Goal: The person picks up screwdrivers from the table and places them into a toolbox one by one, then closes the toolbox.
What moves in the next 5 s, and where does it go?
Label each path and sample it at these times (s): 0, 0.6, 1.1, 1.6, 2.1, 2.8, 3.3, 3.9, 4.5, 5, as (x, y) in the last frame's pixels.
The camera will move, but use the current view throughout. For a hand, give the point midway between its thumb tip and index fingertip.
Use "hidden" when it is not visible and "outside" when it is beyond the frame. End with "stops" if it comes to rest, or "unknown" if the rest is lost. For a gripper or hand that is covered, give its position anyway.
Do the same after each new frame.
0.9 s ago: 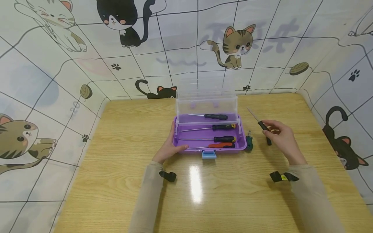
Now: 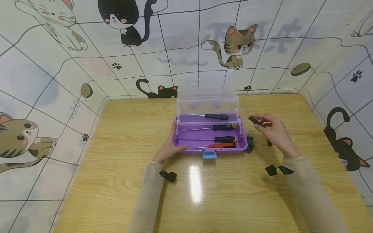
long thin black screwdriver: (251, 118) (244, 114) (236, 113) (229, 114) (222, 114) (214, 116) (208, 119) stops
right hand: (256, 120) (250, 116) (243, 116) (235, 116) (229, 116) (220, 117) (215, 118) (221, 115) (235, 117) (241, 120)

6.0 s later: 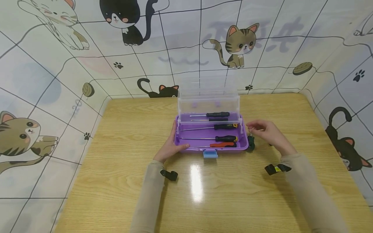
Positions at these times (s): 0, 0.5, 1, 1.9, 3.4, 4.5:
stubby green screwdriver: (251, 141) (251, 141) (251, 141) (250, 141) (257, 140) (261, 128)
right hand: (251, 127) (256, 133) (260, 138) (253, 142) (261, 142) (266, 129)

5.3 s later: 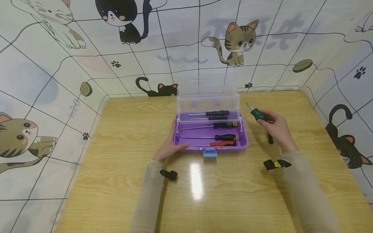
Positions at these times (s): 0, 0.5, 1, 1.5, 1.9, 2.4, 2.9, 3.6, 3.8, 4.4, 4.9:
stubby green screwdriver: (257, 113) (253, 105) (249, 96) (241, 89) (234, 86) (226, 87) (218, 89) stops
right hand: (262, 114) (259, 106) (254, 96) (248, 90) (240, 86) (232, 86) (226, 89) (250, 82) (258, 86) (268, 96) (271, 103)

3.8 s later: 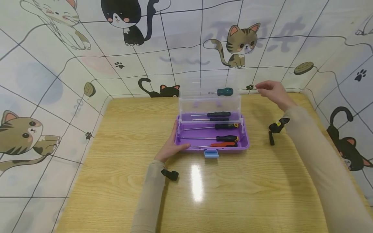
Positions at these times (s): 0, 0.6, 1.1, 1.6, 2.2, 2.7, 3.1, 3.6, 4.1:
right hand: (259, 88) (269, 97) (272, 104) (274, 111) (275, 120) (273, 125) (275, 129) (275, 135) (273, 137)

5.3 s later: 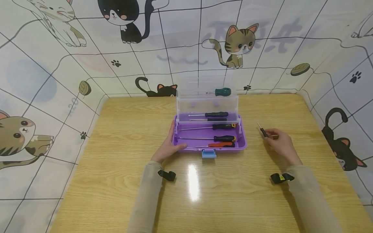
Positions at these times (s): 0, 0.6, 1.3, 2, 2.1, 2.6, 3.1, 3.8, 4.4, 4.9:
small black screwdriver: (263, 131) (261, 124) (252, 118) (245, 114) (243, 113) (237, 109) (231, 107) (223, 104) (214, 108) (210, 108)
right hand: (267, 134) (266, 128) (258, 122) (251, 117) (249, 116) (244, 113) (239, 110) (231, 106) (221, 108) (222, 107)

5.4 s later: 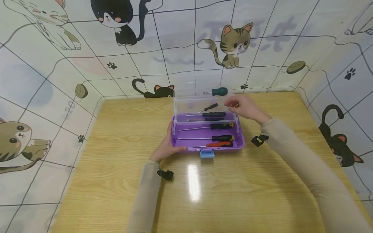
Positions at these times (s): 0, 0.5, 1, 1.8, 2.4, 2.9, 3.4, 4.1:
right hand: (230, 107) (237, 108) (241, 108) (241, 106) (236, 101) (230, 104) stops

